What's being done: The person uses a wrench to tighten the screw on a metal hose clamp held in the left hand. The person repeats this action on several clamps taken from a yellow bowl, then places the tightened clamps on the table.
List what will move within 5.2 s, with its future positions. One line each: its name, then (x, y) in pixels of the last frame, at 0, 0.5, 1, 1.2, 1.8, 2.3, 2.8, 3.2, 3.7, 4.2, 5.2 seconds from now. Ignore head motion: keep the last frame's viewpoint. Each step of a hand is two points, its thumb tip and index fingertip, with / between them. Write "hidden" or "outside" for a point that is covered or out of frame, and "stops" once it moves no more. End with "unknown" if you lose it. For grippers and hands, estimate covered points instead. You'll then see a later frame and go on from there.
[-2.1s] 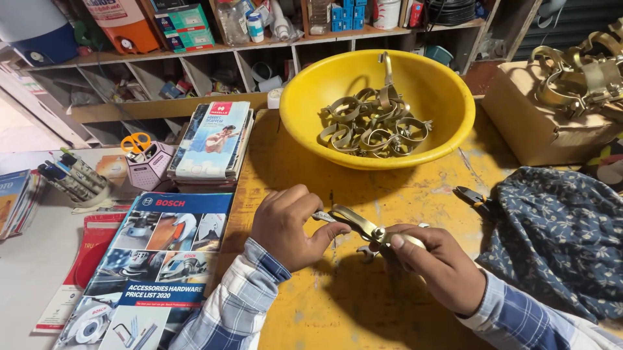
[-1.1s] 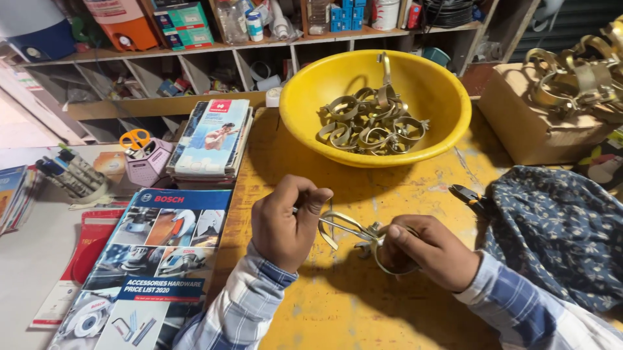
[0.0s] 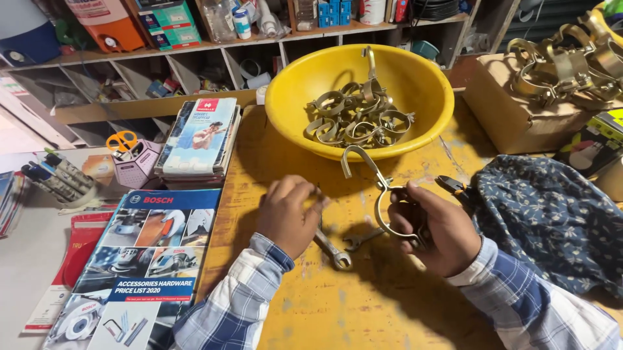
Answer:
brass hose clamp with hook: (387, 196) (380, 264) (320, 190) (326, 210) (352, 243) (364, 250) (365, 249) (368, 251) (368, 253) (372, 252) (376, 245)
small open-ended steel wrench: (327, 245) (319, 231) (309, 211) stops
larger open-ended steel wrench: (368, 237) (368, 237) (373, 237) (383, 203) (413, 227) (420, 247) (418, 252) (421, 257) (423, 268) (428, 266) (430, 269)
left hand: (326, 199)/(312, 192) (393, 282)/(382, 214) (321, 187)/(323, 177) (305, 181)/(340, 206) (339, 197)/(368, 218) (359, 210)/(387, 238) (358, 212)/(387, 238) (362, 213)/(387, 249) (360, 218)/(385, 250) (365, 221)/(393, 246) (365, 226)/(379, 248)
right hand: (414, 184)/(396, 202) (384, 220)/(364, 238) (390, 234)/(377, 224) (396, 218)/(396, 209) (392, 214)/(392, 201) (388, 231)/(387, 219) (385, 230)/(392, 222) (390, 231)/(390, 214) (382, 235)/(390, 215) (384, 230)/(390, 223) (382, 233)/(391, 231)

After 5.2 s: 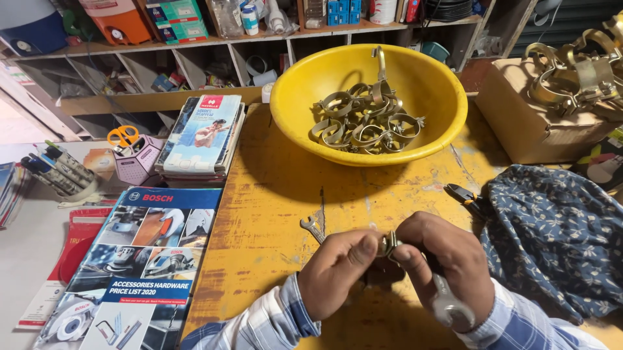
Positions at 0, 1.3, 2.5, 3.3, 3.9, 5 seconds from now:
brass hose clamp with hook: (384, 261) (367, 240) (354, 231) (361, 236) (356, 235) (357, 251)
larger open-ended steel wrench: (444, 294) (413, 218) (404, 211) (396, 223) (398, 222) (386, 243)
left hand: (373, 241)/(386, 262) (371, 269)/(371, 220) (361, 253)/(356, 204) (365, 257)/(363, 208) (361, 256)/(361, 212) (361, 263)/(358, 236)
right hand: (391, 249)/(401, 247) (419, 225)/(403, 214) (409, 219)/(408, 210) (402, 233)/(395, 225) (407, 225)/(406, 217) (400, 246)/(396, 246)

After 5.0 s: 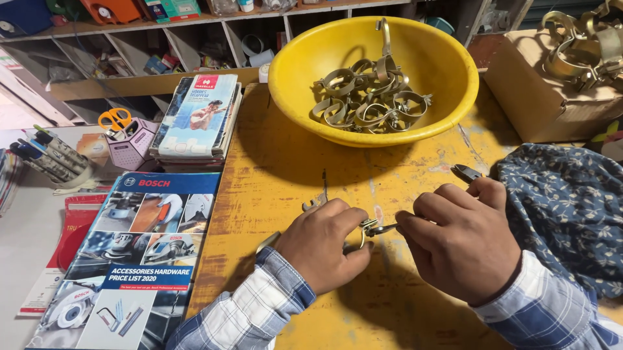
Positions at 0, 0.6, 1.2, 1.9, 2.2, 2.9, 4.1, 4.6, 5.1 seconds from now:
brass hose clamp with hook: (360, 236) (359, 226) (362, 208) (349, 240) (349, 240) (349, 240) (387, 278) (395, 276) (394, 278)
larger open-ended steel wrench: (391, 227) (389, 220) (401, 206) (409, 183) (400, 208) (400, 202) (411, 197) (408, 208) (413, 202)
left hand: (364, 249)/(361, 220) (366, 240)/(360, 213) (366, 222)/(358, 191) (236, 168)/(194, 84) (77, 99)/(54, 34) (94, 110)/(100, 86) (272, 157)/(231, 102) unknown
right hand: (406, 230)/(401, 230) (404, 223)/(401, 220) (411, 212)/(410, 201) (397, 199)/(395, 196) (392, 227)/(391, 224) (396, 221)/(391, 216) (406, 227)/(398, 213) (400, 228)/(391, 215) (406, 220)/(403, 216)

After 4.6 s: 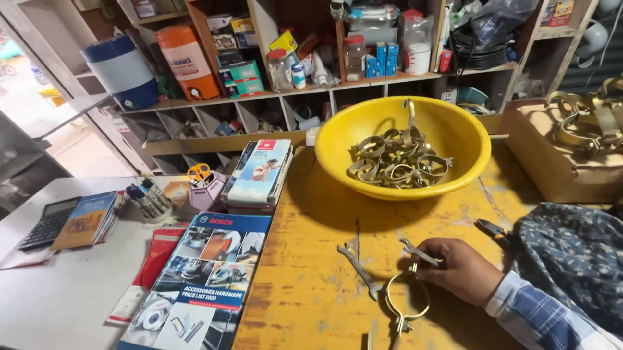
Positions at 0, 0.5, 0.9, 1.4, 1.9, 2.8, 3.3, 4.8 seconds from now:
brass hose clamp with hook: (404, 309) (403, 310) (387, 306) (400, 309) stops
larger open-ended steel wrench: (422, 254) (425, 249) (421, 246) (415, 250) (413, 259) (420, 236) (420, 229) (359, 261)
right hand: (414, 272)/(407, 260) (419, 264)/(417, 261) (415, 269)/(418, 269) (416, 260)/(418, 267) (405, 275)/(416, 279) (431, 254)/(423, 252) (427, 243)/(426, 249) (381, 255)/(379, 243)

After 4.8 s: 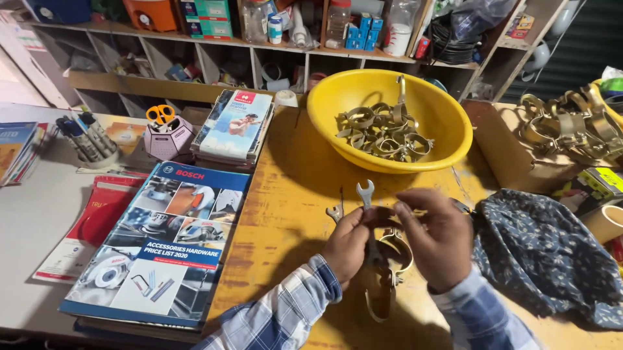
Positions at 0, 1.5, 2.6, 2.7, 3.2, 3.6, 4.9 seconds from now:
small open-ended steel wrench: (337, 216) (337, 216) (372, 234) (373, 235) (400, 212) stops
larger open-ended steel wrench: (369, 219) (469, 196) (452, 199) (448, 203) (444, 206) (447, 208) (454, 211)
right hand: (399, 213)/(395, 203) (467, 206)/(459, 200) (438, 203)/(439, 199) (438, 205)/(438, 202) (431, 213)/(432, 210) (435, 208)/(436, 204) (448, 198)/(439, 199)

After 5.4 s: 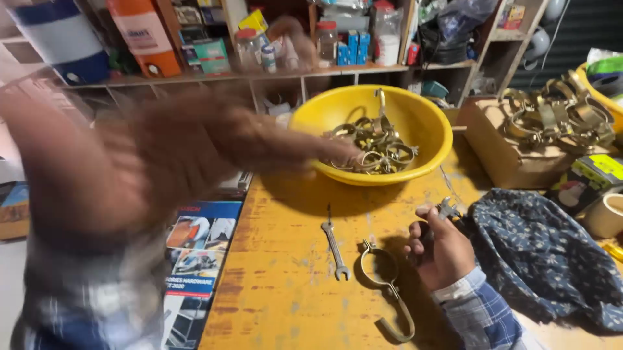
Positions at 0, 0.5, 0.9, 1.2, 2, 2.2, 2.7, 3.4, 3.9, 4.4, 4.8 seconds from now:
brass hose clamp with hook: (386, 284) (386, 284) (391, 295) (386, 284) (381, 239) (381, 235) (368, 241) (388, 256) (388, 272) (391, 260) hidden
larger open-ended steel wrench: (435, 226) (437, 237) (433, 238) (414, 238) (424, 240) (420, 210) (354, 291) (426, 249) (396, 232) (391, 209) (318, 241)
left hand: (27, 5)/outside (260, 271)/(270, 256) (369, 271)/(360, 267) (384, 253)/(374, 255) (395, 253)/(382, 224) (396, 251)/(384, 225) (386, 254)/(380, 229) (407, 278)/(407, 251) (418, 278)/(415, 261) (406, 259)/(405, 257) (410, 273)/(403, 257)
right hand: (435, 212)/(424, 214) (446, 218)/(437, 215) (419, 237)/(418, 230) (403, 263)/(405, 260) (429, 250)/(421, 236) (416, 234)/(403, 216) (338, 304)/(329, 288) (432, 255)/(427, 245) (401, 205)/(381, 206) (406, 166)/(370, 172) (332, 209)/(307, 218)

